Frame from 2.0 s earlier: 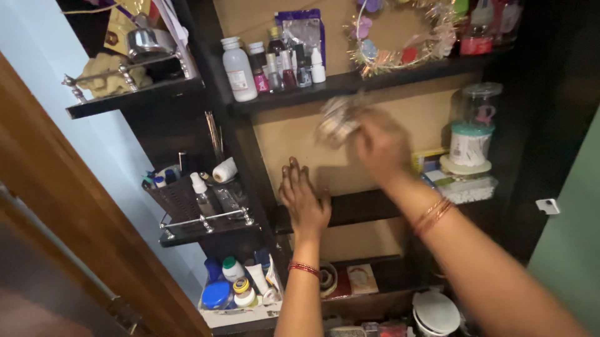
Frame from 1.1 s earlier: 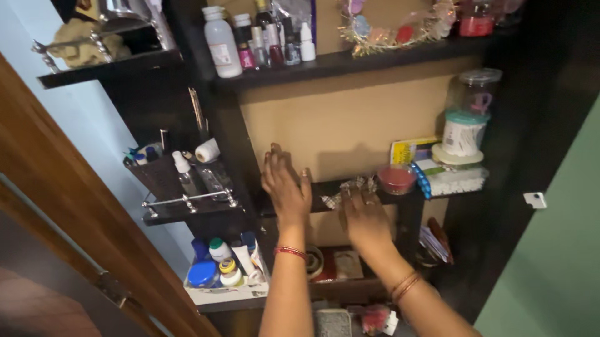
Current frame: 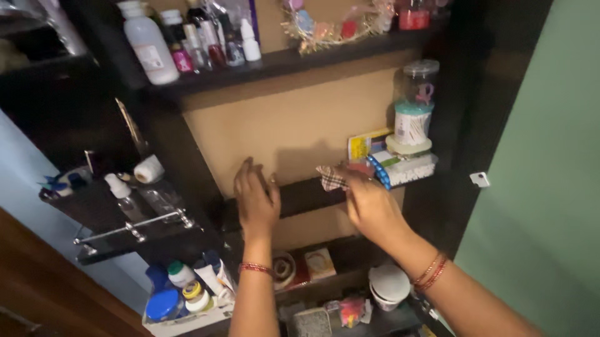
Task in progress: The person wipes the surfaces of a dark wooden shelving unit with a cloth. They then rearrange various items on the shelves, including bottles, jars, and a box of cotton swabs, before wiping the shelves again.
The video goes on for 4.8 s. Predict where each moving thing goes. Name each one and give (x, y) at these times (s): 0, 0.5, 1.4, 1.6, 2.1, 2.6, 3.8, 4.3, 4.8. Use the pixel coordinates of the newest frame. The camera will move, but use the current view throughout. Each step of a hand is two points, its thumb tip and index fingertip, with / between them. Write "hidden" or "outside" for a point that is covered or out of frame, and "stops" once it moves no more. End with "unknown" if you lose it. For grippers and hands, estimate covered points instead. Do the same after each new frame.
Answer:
checked cloth: (332, 178) (286, 183) (275, 185) (273, 183) (333, 187) (359, 182) (341, 251) stops
round red container: (359, 170) (359, 170) (319, 178) (306, 184) (289, 187) hidden (231, 202) (233, 201) (239, 205)
blue pill blister strip: (379, 171) (379, 171) (379, 171) (379, 171) (379, 171) (379, 171) (379, 171) (362, 174) (299, 174)
left hand: (271, 176)/(257, 164) (285, 192)/(284, 177) (272, 186)/(265, 175) (265, 183)/(263, 171) (324, 181)/(326, 176) (303, 197)/(294, 180) (273, 200)/(272, 189) (275, 211)/(274, 195) (211, 205)/(179, 196)
right hand: (351, 195)/(342, 171) (284, 214)/(279, 193) (317, 197)/(322, 180) (310, 204)/(312, 186) (338, 196)/(335, 164) (372, 180)/(371, 165) (339, 273)/(340, 248) (380, 208)/(372, 190) (326, 188)/(325, 179)

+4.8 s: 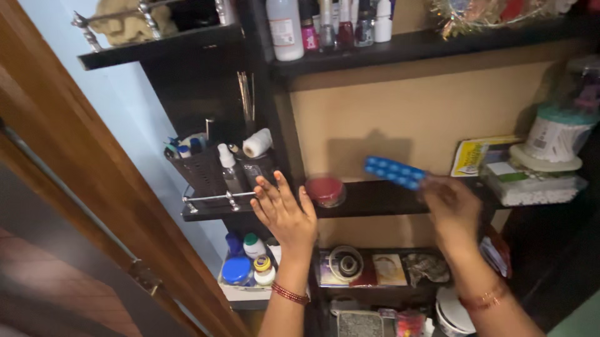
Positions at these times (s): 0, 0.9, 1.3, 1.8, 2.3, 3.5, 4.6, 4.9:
blue pill blister strip: (396, 172) (325, 178) stops
clear jar with pink item inside: (583, 84) (583, 84) (571, 82) (570, 72) (370, 178) stops
teal-lidded cotton swab jar: (557, 133) (557, 133) (557, 133) (557, 133) (557, 133) (403, 171) (408, 175) (408, 175)
flat cream case: (545, 160) (545, 160) (545, 160) (545, 160) (545, 160) (545, 160) (499, 150) (397, 150)
left hand: (300, 189)/(275, 175) (294, 197)/(284, 181) (295, 199)/(291, 184) (297, 201)/(290, 184) (299, 205)/(294, 184) (300, 202)/(301, 186) stops
right hand: (428, 192)/(427, 182) (368, 172)/(371, 165) (532, 110)/outside (542, 89)/outside (369, 194)/(387, 164) (402, 186)/(427, 152) (486, 167)/(524, 146) (396, 169)/(420, 140)

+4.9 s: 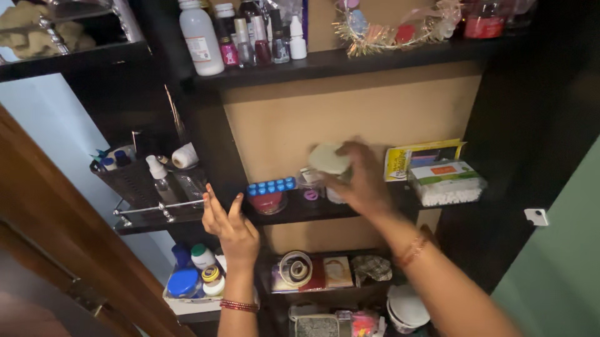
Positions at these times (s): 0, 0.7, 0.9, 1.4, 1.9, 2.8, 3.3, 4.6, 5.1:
clear hinged cotton swab box: (447, 183) (438, 178) (442, 177) (434, 183) (438, 179) (438, 186) (436, 188) (428, 192) (419, 192)
left hand: (240, 213)/(238, 196) (240, 211)/(237, 195) (240, 209)/(238, 195) (381, 230)/(388, 212) (428, 200)/(410, 163) (427, 201)/(408, 165) (418, 188)/(401, 156) (410, 180)/(395, 158) (395, 178)/(386, 166)
right hand: (320, 176)/(340, 150) (430, 180)/(440, 169) (427, 187)/(440, 170) (415, 195)/(433, 173) (415, 201)/(430, 172) (408, 207)/(484, 186) (405, 206)/(484, 187) (424, 210)/(464, 190) (429, 195)/(448, 162)

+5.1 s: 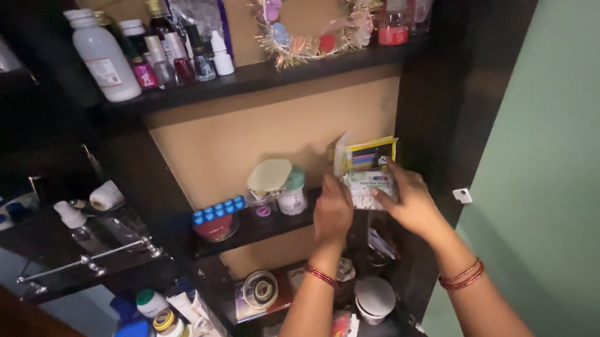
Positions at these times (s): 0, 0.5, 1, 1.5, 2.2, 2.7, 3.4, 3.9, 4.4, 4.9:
clear hinged cotton swab box: (367, 190) (376, 188) (384, 187) (387, 188) (384, 187) (392, 183) (401, 177) (402, 169) (406, 165) (400, 163)
small cotton buds packet: (369, 183) (374, 171) (411, 155) (413, 153) (378, 179) hidden hidden hidden hidden hidden
left hand: (343, 181)/(333, 171) (343, 184)/(328, 170) (344, 181)/(330, 165) (347, 181)/(331, 163) (346, 181)/(331, 165) (372, 188)/(359, 175) (375, 195)/(370, 174) (376, 200)/(367, 175) (381, 209)/(372, 167) (382, 203)/(375, 171)
right hand: (375, 193)/(387, 160) (379, 190)/(382, 152) (414, 171)/(414, 161) (412, 166)/(428, 146) (381, 190)/(398, 159) (378, 210)/(421, 167) (397, 199)/(410, 167) (380, 210)/(400, 161) (403, 188)/(401, 163) (402, 186)/(398, 163)

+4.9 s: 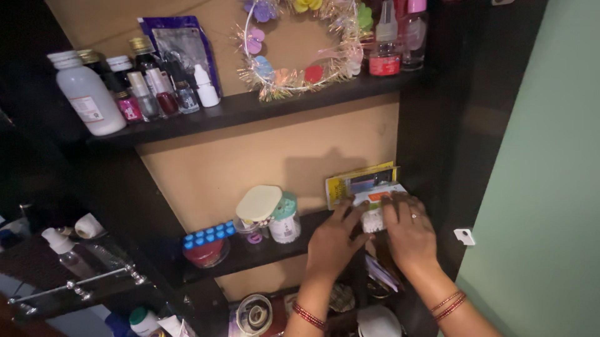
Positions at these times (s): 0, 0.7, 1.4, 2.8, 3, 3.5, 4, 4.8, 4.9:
clear jar with pink item inside: (253, 232) (253, 232) (253, 232) (253, 232) (253, 232) (253, 232) (253, 232) (253, 232) (248, 221)
teal-lidded cotton swab jar: (284, 219) (284, 219) (284, 219) (284, 219) (278, 217) (378, 175) (372, 176) (350, 180) (350, 180)
clear hinged cotton swab box: (379, 206) (372, 214) (333, 229) (217, 269) stops
left hand: (371, 238)/(364, 202) (367, 238)/(361, 202) (232, 230)/(215, 212) (236, 233)/(224, 208) (236, 235)/(228, 211) (239, 234)/(232, 214) (240, 232)/(232, 213) (235, 237)/(220, 211) (235, 238)/(219, 212)
right hand: (393, 219)/(388, 195) (385, 222)/(387, 196) (386, 236)/(372, 198) (285, 233)/(314, 207) (255, 241)/(285, 200) (354, 196)/(402, 160) (351, 199)/(402, 172) (261, 237)/(275, 207) (239, 247)/(248, 211)

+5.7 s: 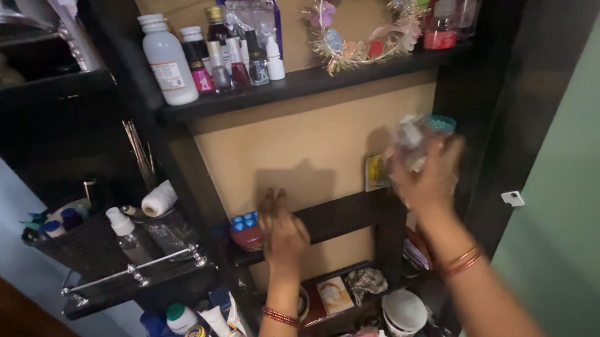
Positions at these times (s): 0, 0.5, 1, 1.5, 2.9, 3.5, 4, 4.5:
blue pill blister strip: (247, 221) (247, 221) (247, 221) (247, 221) (241, 219) (365, 203) (365, 205) (412, 206)
clear jar with pink item inside: (411, 142) (438, 102) stops
left hand: (293, 216)/(280, 190) (291, 211)/(280, 192) (291, 211)/(280, 192) (294, 213)/(283, 194) (282, 220)/(276, 203) (355, 213)/(355, 201) (345, 213)/(351, 202) (334, 216)/(332, 191)
right hand: (393, 156)/(421, 130) (424, 123)/(463, 80) (417, 133)/(436, 115) (372, 204)/(373, 190) (343, 230)/(344, 213) (368, 231)/(365, 218) (362, 206)/(366, 195) (411, 218)/(414, 208)

